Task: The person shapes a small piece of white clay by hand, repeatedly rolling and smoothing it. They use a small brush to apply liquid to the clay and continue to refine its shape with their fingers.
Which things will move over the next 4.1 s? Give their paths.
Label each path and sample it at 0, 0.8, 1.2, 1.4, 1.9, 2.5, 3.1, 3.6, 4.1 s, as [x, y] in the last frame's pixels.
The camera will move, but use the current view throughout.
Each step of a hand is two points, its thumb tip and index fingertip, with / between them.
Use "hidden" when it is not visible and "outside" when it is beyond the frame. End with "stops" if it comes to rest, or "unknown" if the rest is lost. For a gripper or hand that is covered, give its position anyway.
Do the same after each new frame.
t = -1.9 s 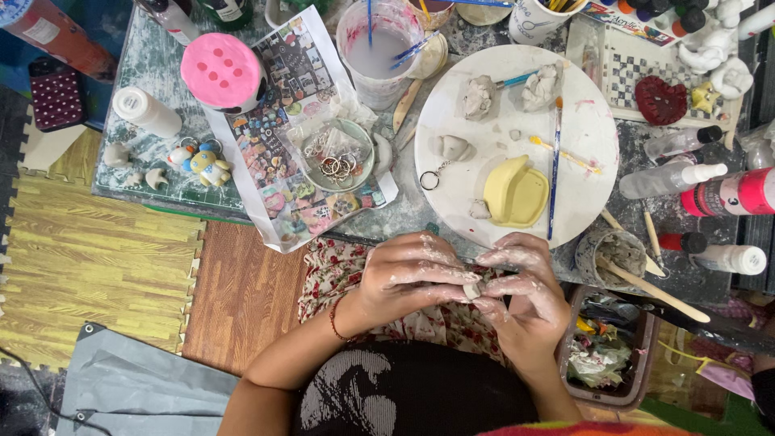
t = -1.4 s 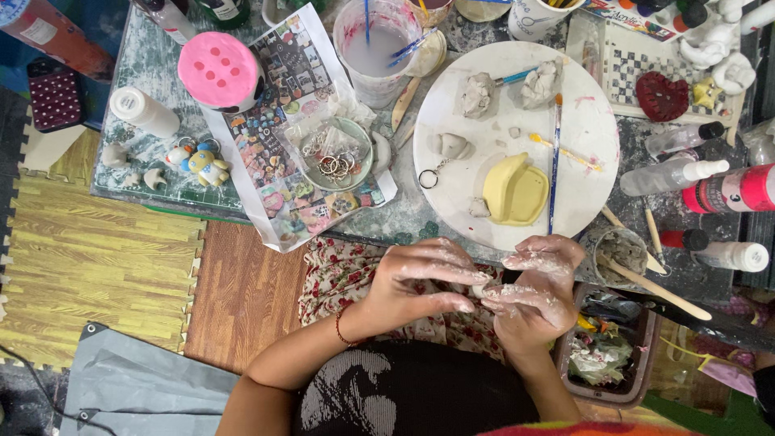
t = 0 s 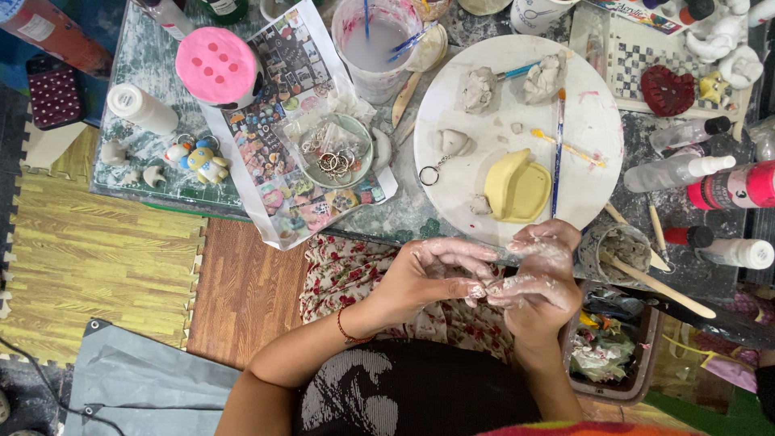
small shaped clay piece: [487, 286] [492, 277] [486, 273] [483, 268] [480, 260] [484, 262] [484, 268] [485, 269] [482, 262]
left hand: [474, 287]/[492, 256] [474, 283]/[483, 247] [470, 279]/[468, 231] [470, 276]/[466, 230] [469, 260]/[477, 224] [468, 263]/[482, 235] [468, 273]/[479, 243] [469, 274]/[479, 247] [469, 264]/[486, 239]
right hand: [475, 297]/[498, 291] [504, 290]/[511, 276] [488, 285]/[496, 271] [488, 278]/[496, 267] [488, 264]/[499, 251] [490, 268]/[499, 256] [487, 272]/[497, 264] [497, 274]/[499, 266] [512, 303]/[511, 280]

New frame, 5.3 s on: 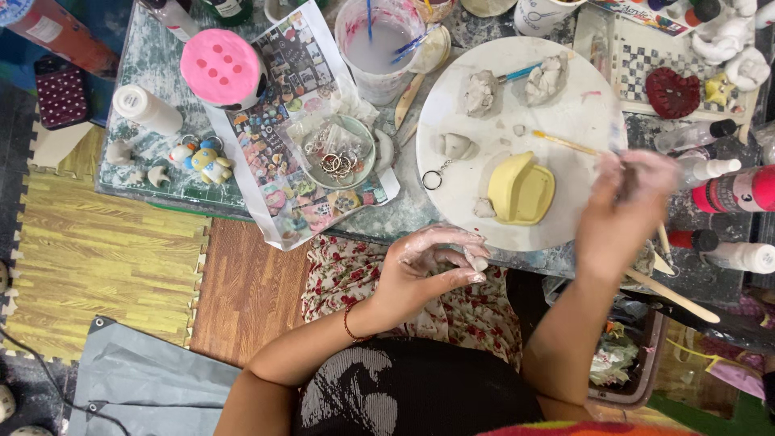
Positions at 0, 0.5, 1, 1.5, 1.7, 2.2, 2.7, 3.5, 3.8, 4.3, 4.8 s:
blue paintbrush with orange bristles: [627, 179] [551, 235] [546, 244] [553, 258] [555, 253] [548, 260] [544, 255] [645, 323] [597, 337] [586, 347] [585, 339]
left hand: [471, 275]/[476, 241] [469, 277]/[454, 228] [467, 275]/[438, 212] [470, 278]/[439, 216] [470, 280]/[437, 229] [467, 275]/[444, 241] [456, 259]/[446, 240] [465, 269]/[468, 214] [463, 265]/[459, 216] [464, 262]/[458, 216] [462, 265]/[472, 219]
right hand: [610, 153]/[624, 150] [493, 280]/[507, 257] [481, 279]/[499, 256] [483, 273]/[498, 263] [491, 268]/[502, 258] [479, 265]/[498, 259] [482, 261]/[497, 254] [597, 298]/[577, 276] [553, 299]/[550, 279] [547, 311]/[552, 289] [552, 308]/[558, 290]

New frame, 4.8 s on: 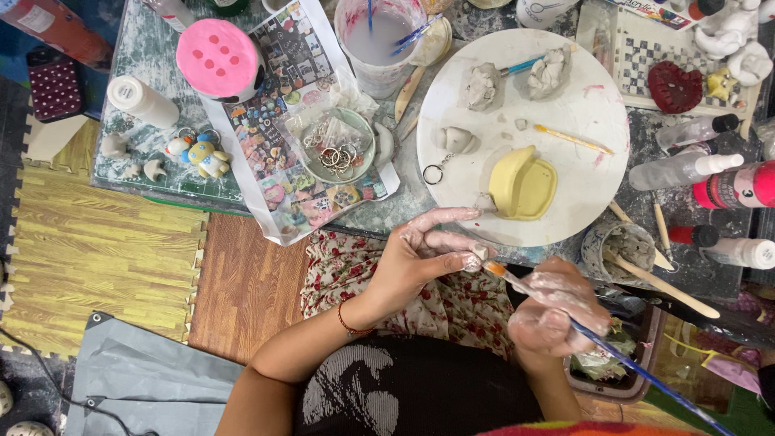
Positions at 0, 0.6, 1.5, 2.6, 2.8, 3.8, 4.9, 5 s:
small shaped clay piece: [480, 254] [483, 260] [488, 266] [480, 274] [481, 275] [479, 256] [445, 210] [446, 211]
blue paintbrush with orange bristles: [593, 338] [628, 312] [630, 295] [537, 294] [529, 302] [573, 333] [640, 213] [630, 191]
left hand: [466, 261]/[475, 214] [467, 267]/[481, 224] [473, 270]/[486, 228] [471, 287]/[474, 225] [472, 288]/[474, 225] [463, 261]/[475, 249] [437, 225]/[438, 203] [436, 227]/[440, 205]
right hand: [558, 305]/[564, 287] [576, 277]/[572, 271] [584, 277]/[577, 272] [480, 285]/[509, 272] [474, 301]/[499, 284] [620, 359]/[538, 289] [623, 199]/[634, 195] [622, 193]/[632, 182]

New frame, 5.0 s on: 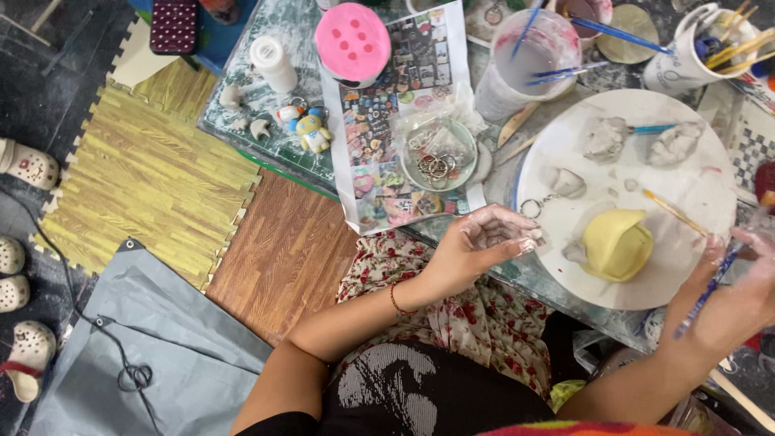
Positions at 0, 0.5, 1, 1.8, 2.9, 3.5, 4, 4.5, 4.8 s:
small shaped clay piece: [534, 236] [540, 249] [546, 269] [519, 243] [535, 275] [551, 278] [599, 195] [588, 214] [590, 238]
blue paintbrush with orange bristles: [722, 269] [664, 230] stops
tiny clay ball: [631, 184] [631, 184] [631, 184] [631, 184] [631, 184] [631, 184] [631, 184] [650, 208] [629, 247]
left hand: [519, 249]/[528, 229] [525, 254]/[536, 241] [532, 279]/[542, 260] [517, 250]/[528, 216] [534, 279]/[544, 267] [540, 284]/[564, 266] [596, 199]/[603, 178] [576, 218]/[594, 204] [580, 241]/[599, 224]
right hand: [708, 270]/[724, 261] [662, 257]/[677, 246] [541, 283]/[559, 265] [567, 231]/[582, 214] [536, 306]/[583, 279] [566, 278]/[573, 277] [645, 197]/[652, 183] [651, 217]/[666, 203] [618, 256]/[651, 229]

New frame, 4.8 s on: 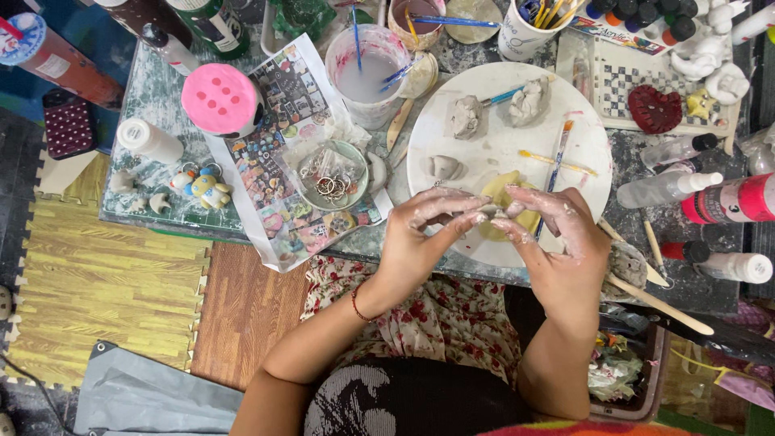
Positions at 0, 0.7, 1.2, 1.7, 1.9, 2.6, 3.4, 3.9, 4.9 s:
small shaped clay piece: [489, 212] [495, 224] [510, 155] [475, 163] stops
tiny clay ball: [506, 214] [523, 233] [543, 238] [488, 237] [481, 238] [437, 235] [441, 254] hidden hidden
left hand: [470, 220]/[480, 200] [483, 228]/[494, 212] [498, 168]/[505, 151] [468, 177]/[534, 174] [448, 182]/[524, 180] [430, 183]/[485, 167] [421, 190]/[495, 174] [414, 214]/[500, 195] [397, 202]/[480, 180]
right hand: [502, 225]/[516, 193] [525, 232]/[533, 222] [553, 245]/[562, 239] [495, 239]/[505, 234] [486, 240]/[496, 236] [436, 291]/[452, 247] [471, 264]/[480, 262] [441, 269]/[523, 223] [430, 273]/[437, 227]

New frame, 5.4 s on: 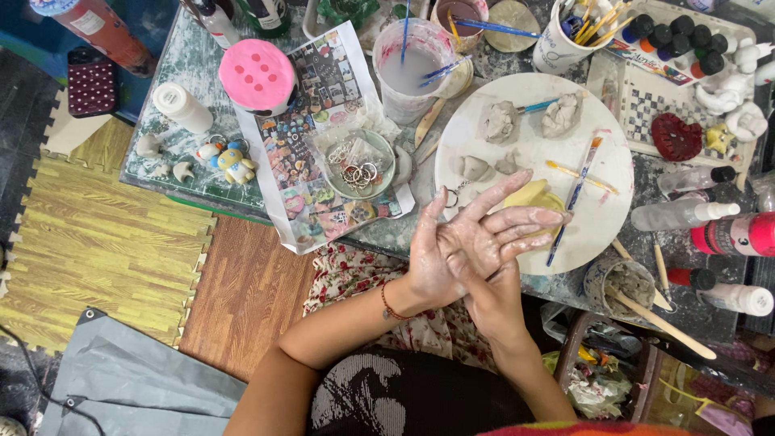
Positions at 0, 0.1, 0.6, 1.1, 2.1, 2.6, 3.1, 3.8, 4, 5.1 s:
tiny clay ball: hidden hidden hidden hidden hidden hidden [440, 254] [492, 272] [488, 274] [494, 288]
left hand: [442, 187]/[527, 178] [450, 192]/[533, 185] [440, 184]/[530, 175] [436, 185]/[527, 177] [414, 173]/[499, 163] [414, 184]/[503, 173] [413, 176]/[488, 165] [478, 276]/[493, 265] [474, 279]/[485, 269] [484, 293]/[497, 278]
right hand: [461, 259]/[466, 228] [473, 247]/[473, 224] [469, 245]/[474, 219] [469, 251]/[474, 213] [442, 256]/[458, 213] [443, 247]/[456, 213] [461, 267]/[494, 240] [482, 276]/[502, 273] [479, 285]/[496, 276] [489, 285]/[506, 277]

